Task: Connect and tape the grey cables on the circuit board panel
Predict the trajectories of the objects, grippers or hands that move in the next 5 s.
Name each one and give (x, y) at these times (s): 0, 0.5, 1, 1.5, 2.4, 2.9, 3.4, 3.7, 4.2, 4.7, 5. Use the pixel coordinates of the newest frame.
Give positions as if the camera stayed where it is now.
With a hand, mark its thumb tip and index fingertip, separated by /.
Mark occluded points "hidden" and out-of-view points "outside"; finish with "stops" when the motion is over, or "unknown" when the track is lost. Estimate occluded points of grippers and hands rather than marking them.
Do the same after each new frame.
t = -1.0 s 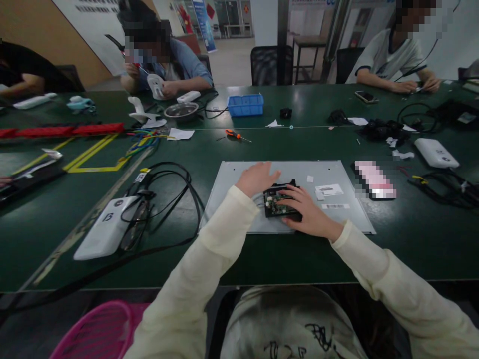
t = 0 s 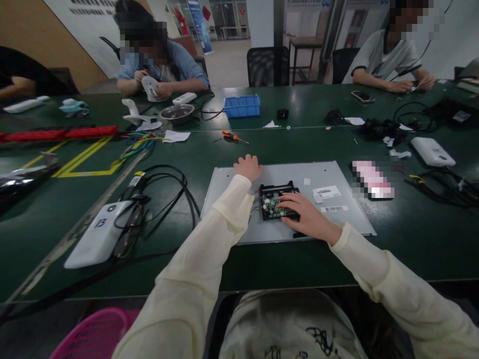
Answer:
small white tape piece: (307, 182) (307, 182) (307, 182) (307, 182) (308, 181) (309, 183) (307, 187) (303, 191) (303, 198) (302, 201) (305, 204)
left hand: (261, 165)/(256, 162) (281, 191)/(276, 175) (279, 211)/(277, 183) stops
right hand: (285, 219)/(276, 208) (286, 216)/(278, 206) (299, 198)/(291, 189) (320, 182)/(316, 176) (311, 183)/(308, 183) (311, 186)/(307, 185) (311, 193)/(309, 193) (308, 194)/(305, 194) (308, 200)/(306, 201) (308, 208)/(301, 202) (310, 209)/(306, 202)

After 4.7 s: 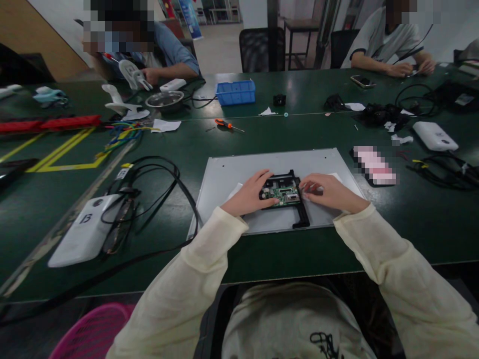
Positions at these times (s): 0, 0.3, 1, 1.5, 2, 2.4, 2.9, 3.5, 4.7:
small white tape piece: hidden hidden hidden hidden hidden hidden hidden (318, 180) (281, 170)
right hand: (307, 196)/(301, 190) (310, 198)/(305, 190) (310, 196)/(305, 194) (309, 194)/(305, 195) (305, 193)/(303, 192) (306, 201)/(303, 195) (306, 197)/(302, 195) (320, 187)/(315, 178) (284, 171)/(281, 167)

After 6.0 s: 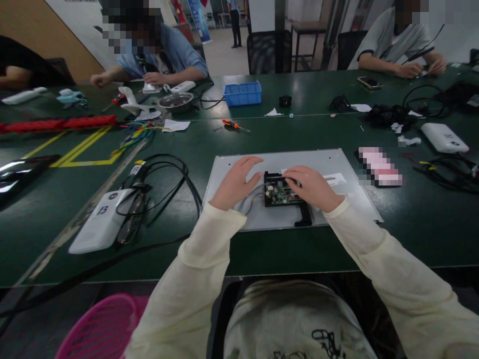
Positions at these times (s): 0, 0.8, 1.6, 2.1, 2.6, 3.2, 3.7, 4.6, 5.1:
long white tape strip: hidden (240, 188) (244, 206) (247, 207) (246, 205) (247, 207) (247, 207) (237, 199) (228, 188)
left hand: (260, 177)/(264, 163) (235, 176)/(235, 177) (239, 197)/(239, 194) (236, 203)/(247, 202) (250, 209)/(249, 203) (245, 205)/(246, 201) (237, 198)/(241, 199) (251, 215)/(254, 212) (235, 203)/(236, 200)
right hand: (288, 180)/(281, 178) (286, 185)/(278, 185) (263, 239)/(252, 221) (261, 232)/(256, 223) (263, 229)/(252, 222) (263, 236)/(254, 230) (264, 237)/(254, 230) (280, 195)/(270, 190) (314, 180)/(306, 174)

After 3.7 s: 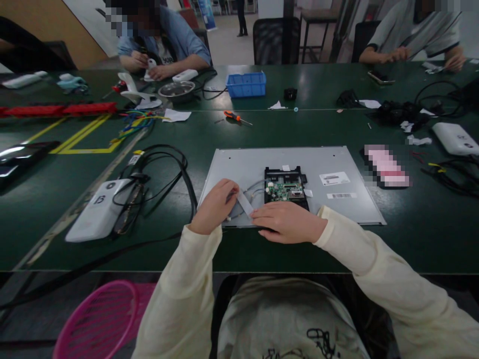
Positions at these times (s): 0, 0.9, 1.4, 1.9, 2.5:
long white tape strip: (245, 203) (235, 194) (226, 183) stops
left hand: (236, 194)/(240, 195) (249, 212)/(252, 209) (233, 199)/(235, 195) (241, 210)/(243, 196) (243, 208)/(246, 193)
right hand: (261, 235)/(251, 227) (280, 192)/(269, 187) (315, 178)/(307, 172) (310, 196)/(304, 188) (310, 194)/(305, 189)

